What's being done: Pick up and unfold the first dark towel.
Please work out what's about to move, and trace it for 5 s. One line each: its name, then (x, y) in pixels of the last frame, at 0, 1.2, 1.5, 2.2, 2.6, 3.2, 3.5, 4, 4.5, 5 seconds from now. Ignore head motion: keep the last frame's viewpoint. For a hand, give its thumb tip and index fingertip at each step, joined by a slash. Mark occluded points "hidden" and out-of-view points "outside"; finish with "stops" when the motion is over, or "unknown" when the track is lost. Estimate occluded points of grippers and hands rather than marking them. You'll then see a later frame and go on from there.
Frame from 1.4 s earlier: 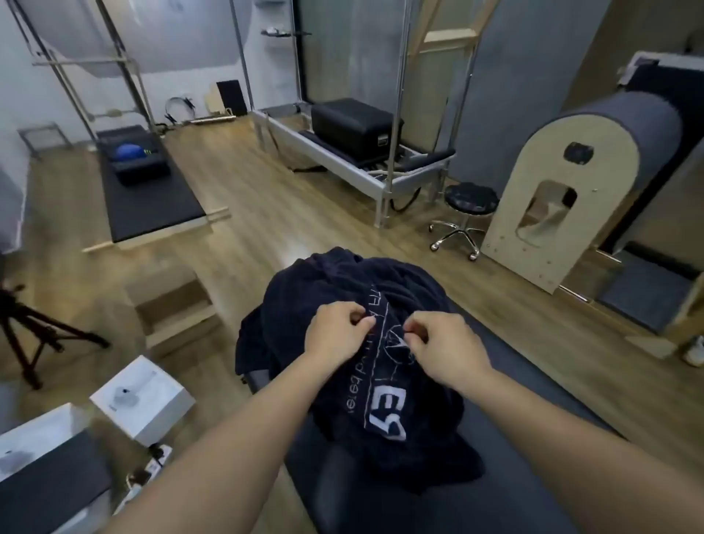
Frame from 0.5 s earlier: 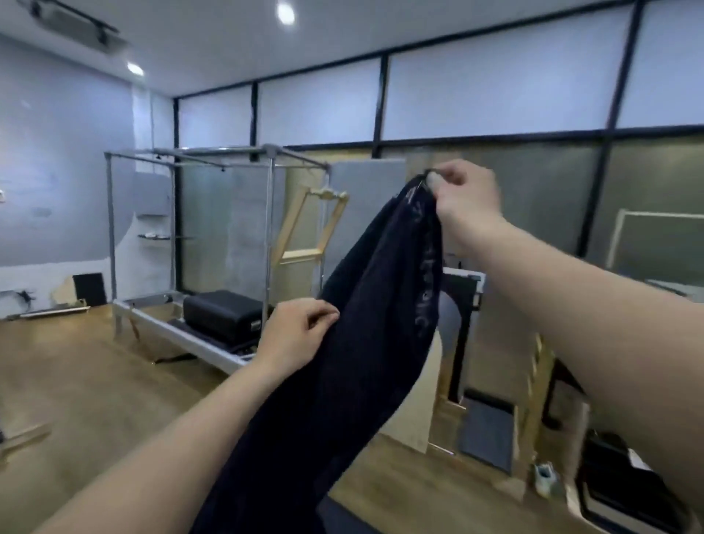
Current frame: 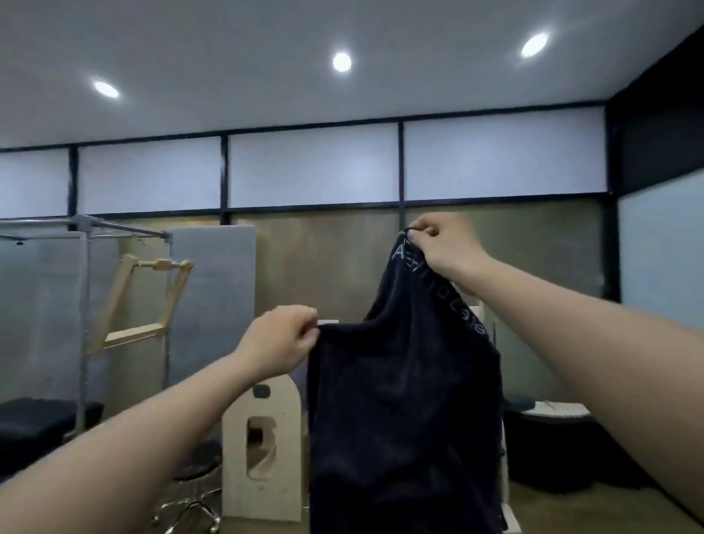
dark navy towel with white logo: (405, 418) (463, 428) (411, 464) (440, 420) (407, 492) outside outside outside outside outside
left hand: (313, 333)/(302, 341) (371, 289)/(380, 288) (433, 224)/(436, 239) (385, 270)/(390, 266) (407, 279)/(402, 273) (262, 325)/(271, 336) (254, 450)/(250, 454) (230, 507)/(249, 495) outside outside
right hand: (407, 233)/(403, 237) (459, 266)/(482, 270) (414, 289)/(423, 283) (486, 250)/(503, 268) (420, 330)/(436, 337) (478, 362)/(510, 341) outside/(542, 527) outside outside outside

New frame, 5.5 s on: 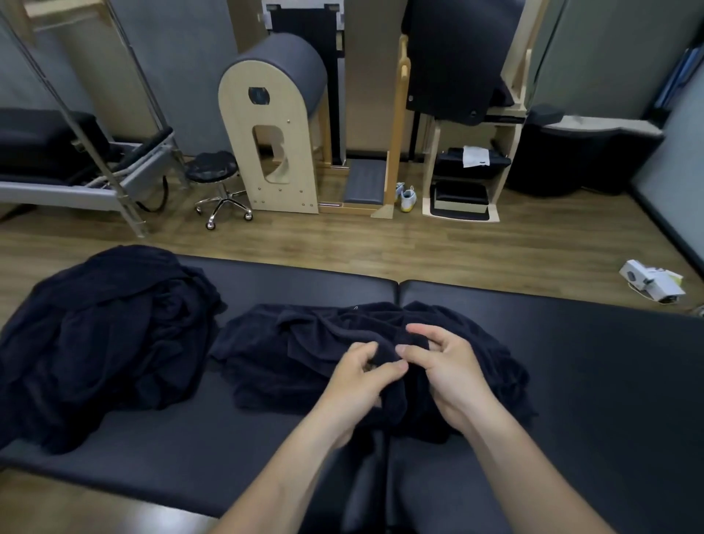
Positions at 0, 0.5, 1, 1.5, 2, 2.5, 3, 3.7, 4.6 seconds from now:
dark navy towel with white logo: (368, 358) (388, 369) (389, 369) (424, 328) (485, 235) (465, 85) outside outside (480, 220)
left hand: (411, 361)/(394, 373) (392, 353)/(382, 330) (400, 332)/(406, 324) (434, 177)/(440, 190) outside outside unknown
right hand: (394, 351)/(400, 328) (433, 328)/(418, 336) (401, 333)/(398, 320) (484, 141)/(470, 138) (521, 51)/(534, 2) (668, 7)/(674, 21) unknown

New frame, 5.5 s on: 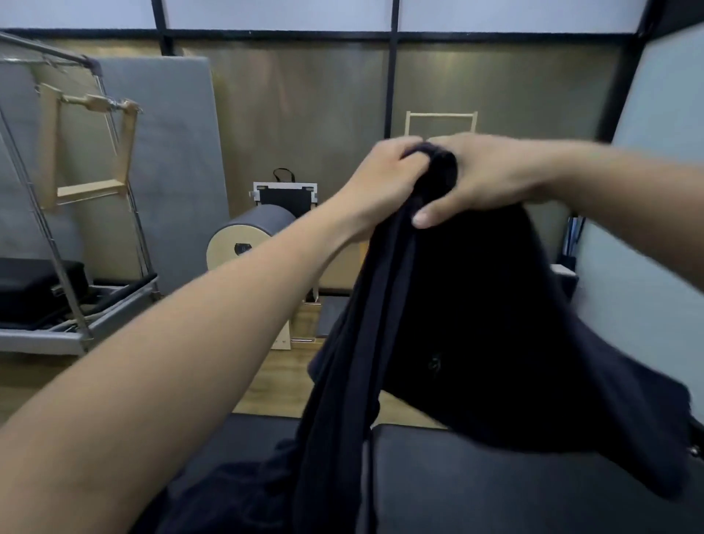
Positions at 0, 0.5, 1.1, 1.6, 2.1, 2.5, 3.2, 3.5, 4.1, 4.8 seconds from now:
dark navy towel with white logo: (435, 341) (433, 346) (430, 331) (431, 373) (429, 347) (397, 414) (462, 354) (430, 522) outside outside
left hand: (418, 167)/(436, 170) (357, 332)/(364, 306) (429, 174)/(414, 189) (321, 360)/(331, 351) (375, 206)/(389, 203) (358, 303)/(375, 292) (353, 427)/(373, 416) outside outside outside/(351, 506)
right hand: (412, 218)/(406, 182) (457, 131)/(446, 132) (410, 224)/(408, 197) (461, 157)/(456, 167) (401, 260)/(401, 229) (414, 279)/(399, 276) (461, 227)/(439, 216) (494, 512)/(461, 476) outside outside

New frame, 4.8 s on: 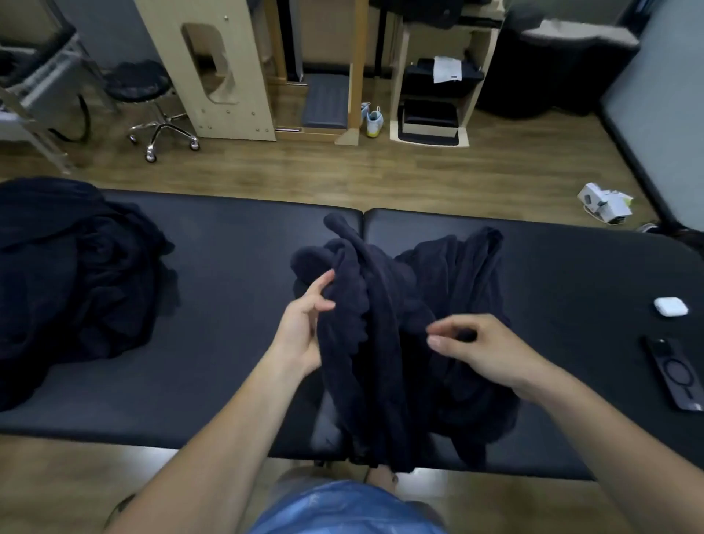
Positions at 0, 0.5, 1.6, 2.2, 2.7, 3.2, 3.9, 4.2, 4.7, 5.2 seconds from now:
dark navy towel with white logo: (407, 341) (380, 343) (376, 332) (377, 334) (378, 329) (380, 336) (384, 329) (386, 329) (388, 333) (373, 352)
left hand: (332, 306)/(340, 273) (263, 326)/(260, 314) (296, 354)/(321, 356) (308, 331)/(322, 333) (312, 330)/(320, 330) (300, 325)/(281, 313) (311, 318)/(314, 315) (303, 316)/(309, 319) (275, 322)/(289, 326) (297, 276)/(310, 271)
right hand: (427, 343)/(424, 334) (342, 342)/(350, 350) (331, 374)/(331, 368) (345, 318)/(348, 309) (322, 345)/(324, 335) (328, 333)/(325, 314) (313, 324)/(307, 318) (296, 348)/(292, 319) (301, 348)/(298, 301) (338, 313)/(325, 303)

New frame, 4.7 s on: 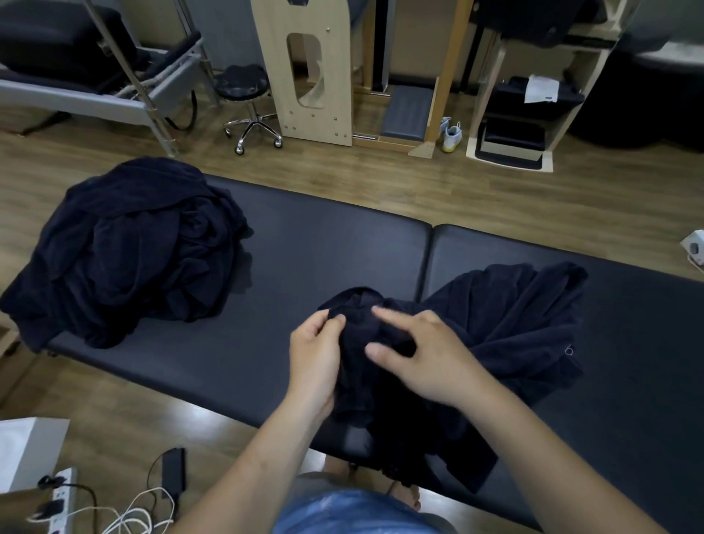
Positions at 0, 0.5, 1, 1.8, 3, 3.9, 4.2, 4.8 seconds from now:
dark navy towel with white logo: (456, 352) (444, 369) (454, 363) (461, 353) (404, 359) (366, 376) (365, 329) outside
left hand: (344, 318)/(357, 325) (375, 279)/(389, 276) (403, 284)/(410, 270) (341, 358)/(332, 331) (231, 380)/(229, 377) (265, 483)/(259, 480) (208, 348)/(190, 341) unknown
right hand: (368, 348)/(369, 302) (416, 322)/(407, 310) (414, 304)/(417, 269) (377, 378)/(398, 365) (472, 369)/(482, 368) (347, 301)/(344, 298) (411, 203)/(404, 205) unknown

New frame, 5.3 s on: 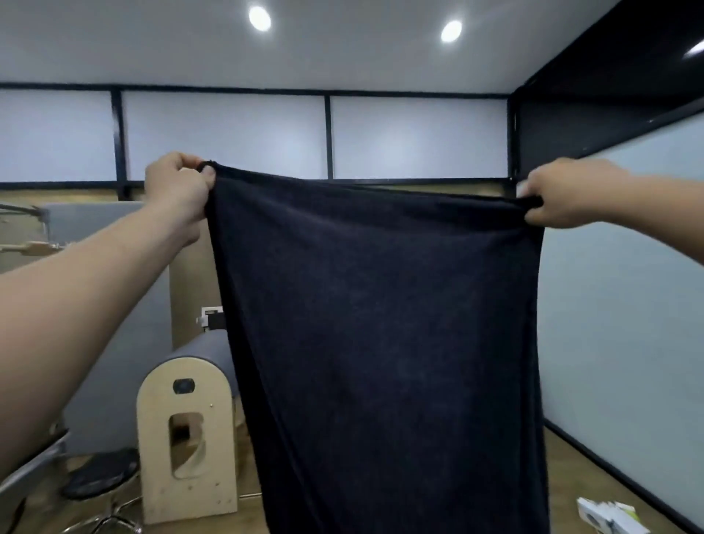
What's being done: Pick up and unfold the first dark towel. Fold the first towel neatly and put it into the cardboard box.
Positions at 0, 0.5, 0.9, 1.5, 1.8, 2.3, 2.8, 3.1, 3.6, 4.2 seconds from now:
dark navy towel with white logo: (385, 363) (398, 359) (379, 359) (355, 359) (344, 359) (315, 381) outside outside outside outside
left hand: (205, 168)/(205, 162) (213, 152)/(219, 152) unknown
right hand: (531, 216)/(534, 223) (525, 199)/(525, 206) unknown

